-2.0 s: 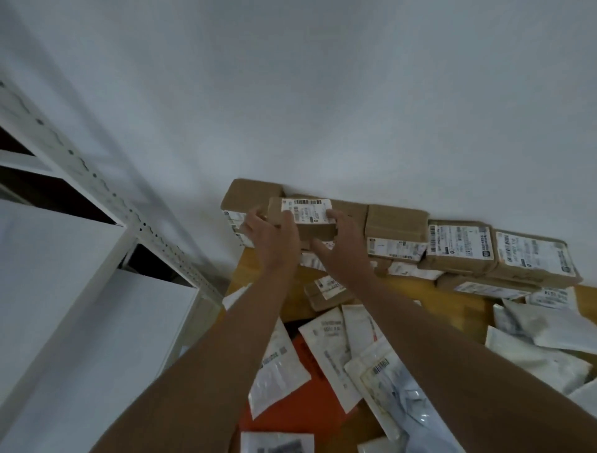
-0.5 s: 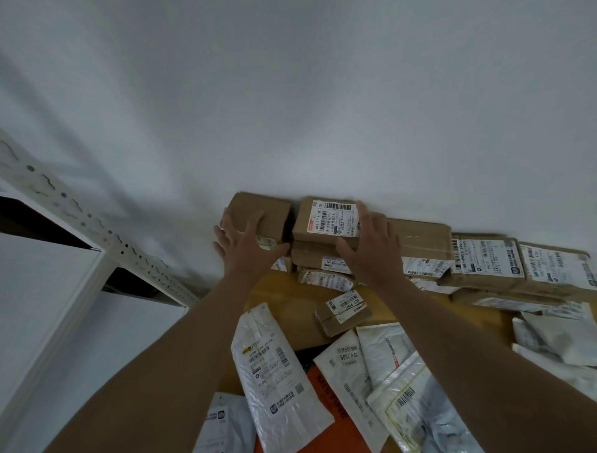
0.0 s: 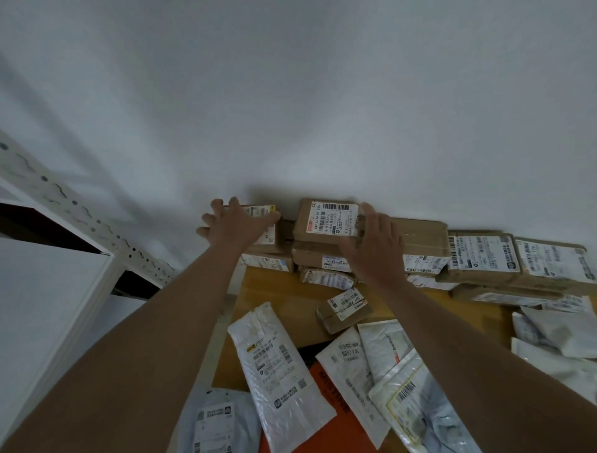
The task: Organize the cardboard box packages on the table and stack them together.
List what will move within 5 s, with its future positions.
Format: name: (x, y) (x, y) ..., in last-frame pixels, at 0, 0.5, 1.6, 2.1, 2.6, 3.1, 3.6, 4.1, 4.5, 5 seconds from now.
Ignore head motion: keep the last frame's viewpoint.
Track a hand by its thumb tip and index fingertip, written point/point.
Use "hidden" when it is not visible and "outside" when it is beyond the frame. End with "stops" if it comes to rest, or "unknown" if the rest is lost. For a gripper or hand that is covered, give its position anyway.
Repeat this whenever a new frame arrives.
small cardboard box: (343, 310) (343, 310) (353, 305) (410, 270) (412, 230) (401, 221) (418, 223) (394, 222) stops
left hand: (278, 212)/(233, 200) (265, 220)/(230, 221) (327, 296)/(338, 303) (388, 270)/(382, 255) (378, 220)/(372, 213) (379, 232)/(386, 218) (399, 222)/(425, 243) (374, 238)/(404, 261) (360, 285)/(371, 289) (386, 368)/(392, 371)
right hand: (343, 237)/(364, 206) (344, 237)/(345, 217) (367, 301)/(367, 312) (431, 285)/(447, 261) (431, 243)/(454, 208) (413, 242)/(425, 212) (410, 243)/(431, 200) (396, 249)/(408, 223) (392, 244)/(407, 212) (463, 428)/(479, 407)

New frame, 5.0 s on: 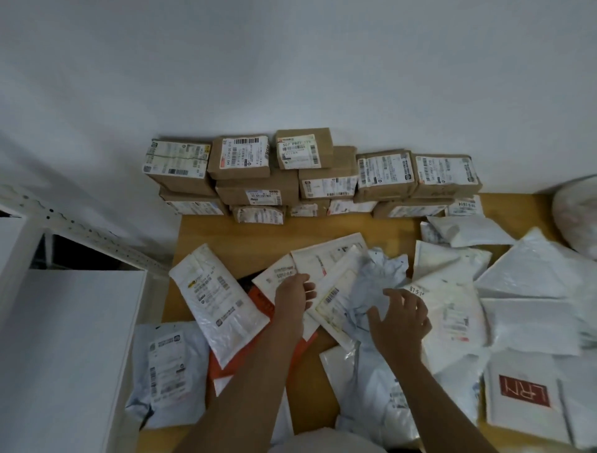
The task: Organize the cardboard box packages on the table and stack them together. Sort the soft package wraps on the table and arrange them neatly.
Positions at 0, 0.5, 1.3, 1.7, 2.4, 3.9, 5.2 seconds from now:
gray poly mailer with white label: (168, 372) (168, 372) (168, 372) (171, 372) (178, 386) (183, 396) (174, 386)
white mailer with gray barcode sticker: (266, 406) (266, 406) (266, 406) (272, 390) (264, 408) stops
black bubble mailer: (248, 280) (248, 280) (248, 280) (248, 280) (248, 280) (248, 280) (204, 274)
narrow white paper envelope: (280, 280) (280, 280) (280, 280) (280, 280) (280, 280) (282, 302) (281, 298)
left hand: (306, 279)/(312, 280) (322, 366)/(324, 365) (271, 444)/(252, 418) (184, 412)/(162, 377) (182, 417)/(176, 382) (206, 380)/(172, 352) (181, 312)/(175, 284)
right hand: (371, 314)/(383, 296) (378, 364)/(391, 335) outside/(319, 419) (250, 419)/(278, 374) (224, 368)/(253, 327) (260, 328)/(267, 292) (204, 314)/(216, 292)

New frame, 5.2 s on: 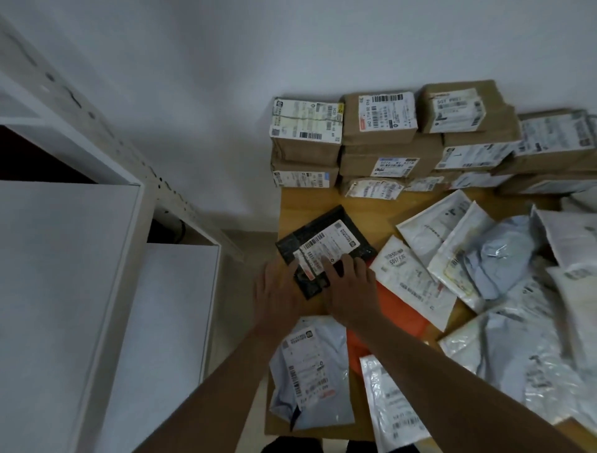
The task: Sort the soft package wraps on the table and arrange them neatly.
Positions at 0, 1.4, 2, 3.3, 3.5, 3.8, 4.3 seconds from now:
black bubble mailer: (326, 250) (315, 248) (299, 231) (299, 221) stops
orange mailer: (387, 316) (372, 301) (373, 301) (374, 242) (374, 250) (348, 254) (354, 242)
left hand: (304, 290)/(292, 260) (324, 260)/(309, 225) (299, 234)/(272, 211) (348, 238)/(333, 224) (351, 241)/(342, 233) (322, 252)/(319, 245) (306, 252)/(302, 231)
right hand: (326, 292)/(330, 270) (359, 302)/(366, 275) (356, 300)/(366, 274) (383, 229)/(385, 220) (405, 214)/(412, 208) (376, 245)/(380, 242) (327, 283)/(342, 245)

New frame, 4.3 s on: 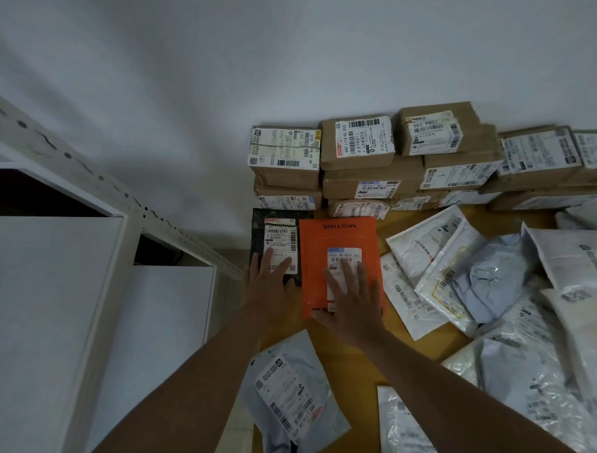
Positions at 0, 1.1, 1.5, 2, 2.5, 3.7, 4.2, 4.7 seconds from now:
gray poly mailer with white label: (292, 395) (292, 395) (292, 395) (295, 394) (283, 374) (280, 334) stops
white mailer with gray barcode sticker: (403, 422) (403, 422) (403, 422) (403, 422) (403, 422) (416, 441) (389, 385) (386, 410)
left hand: (291, 277)/(288, 255) (288, 288)/(286, 258) (301, 277)/(290, 251) (259, 325)/(230, 312) (253, 365)/(251, 354) (338, 374)/(327, 339) (404, 439)/(395, 400) (382, 446)/(373, 413)
right hand: (312, 309)/(328, 269) (304, 312)/(318, 272) (303, 306)/(323, 262) (297, 400)/(314, 352) (311, 360)/(313, 374) (373, 397)/(398, 387) (406, 426)/(412, 396) outside/(390, 429)

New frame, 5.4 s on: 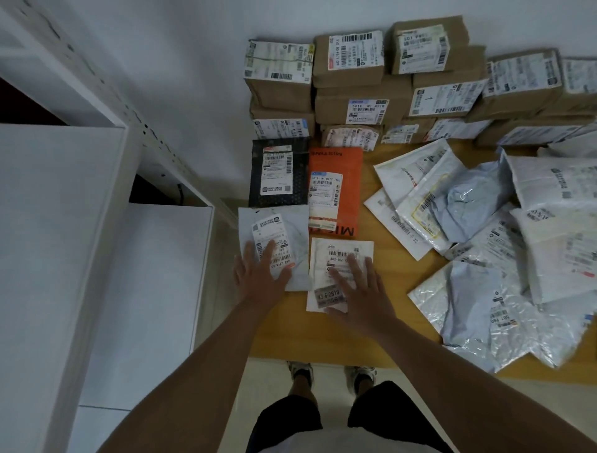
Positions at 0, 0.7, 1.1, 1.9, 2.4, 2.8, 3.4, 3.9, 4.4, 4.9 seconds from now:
white mailer with gray barcode sticker: (340, 276) (330, 268) stops
small gray bag with red-bordered label: (471, 311) (468, 294) (454, 295) (463, 288) (476, 296) (467, 303) (467, 303) (475, 299) (474, 265) (496, 269)
glossy white bubble mailer: (431, 299) (431, 299) (426, 304) (398, 307) (401, 312) (388, 308) (386, 303) (389, 308) (408, 317) (411, 320)
left hand: (288, 267)/(269, 240) (369, 309)/(372, 280) (438, 305)/(422, 274) (454, 370)/(414, 322) (439, 368)/(426, 321) (460, 323)/(440, 279) (485, 297)/(451, 262) (433, 316)/(386, 270) (431, 301)/(422, 264) (479, 269)/(457, 233)
right hand: (327, 309)/(334, 268) (418, 311)/(452, 288) (452, 329)/(477, 298) (466, 326)/(484, 298) (501, 316)/(517, 294) (501, 287)/(546, 259) (537, 299)/(553, 278) (458, 324)/(472, 284) (491, 276)/(501, 256) (506, 293)/(523, 267)

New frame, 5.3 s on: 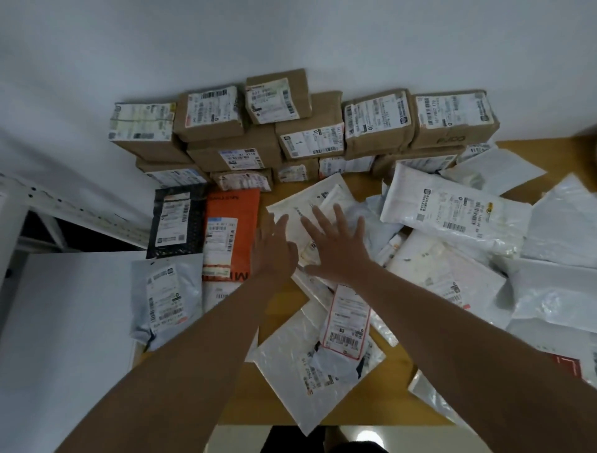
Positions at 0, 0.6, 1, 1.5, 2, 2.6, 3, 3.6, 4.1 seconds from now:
narrow white paper envelope: (311, 285) (307, 273) (307, 245) (294, 243) (280, 225) (276, 219) (274, 216) (272, 222) (272, 222)
white paper envelope with red logo: (303, 205) (333, 211) (348, 213) (367, 214) (367, 214) (367, 214) (369, 219) (316, 222) (316, 220)
white mailer with yellow-bordered label: (334, 210) (336, 281) stops
crumpled gray poly bag: (371, 224) (379, 233) (385, 238) stops
left hand: (288, 241)/(282, 212) (302, 242)/(300, 237) (301, 262)/(294, 232) (278, 263)/(275, 235) (249, 240)/(233, 219) (250, 239)/(233, 220) (301, 242)/(300, 218) (299, 241)/(290, 215) (289, 240)/(275, 223)
right hand: (300, 267)/(305, 216) (310, 248)/(311, 204) (318, 251)/(329, 219) (312, 290)/(304, 256) (263, 255)/(273, 217) (253, 243)/(266, 210) (325, 235)/(355, 203) (339, 238)/(347, 208) (307, 258)/(314, 208)

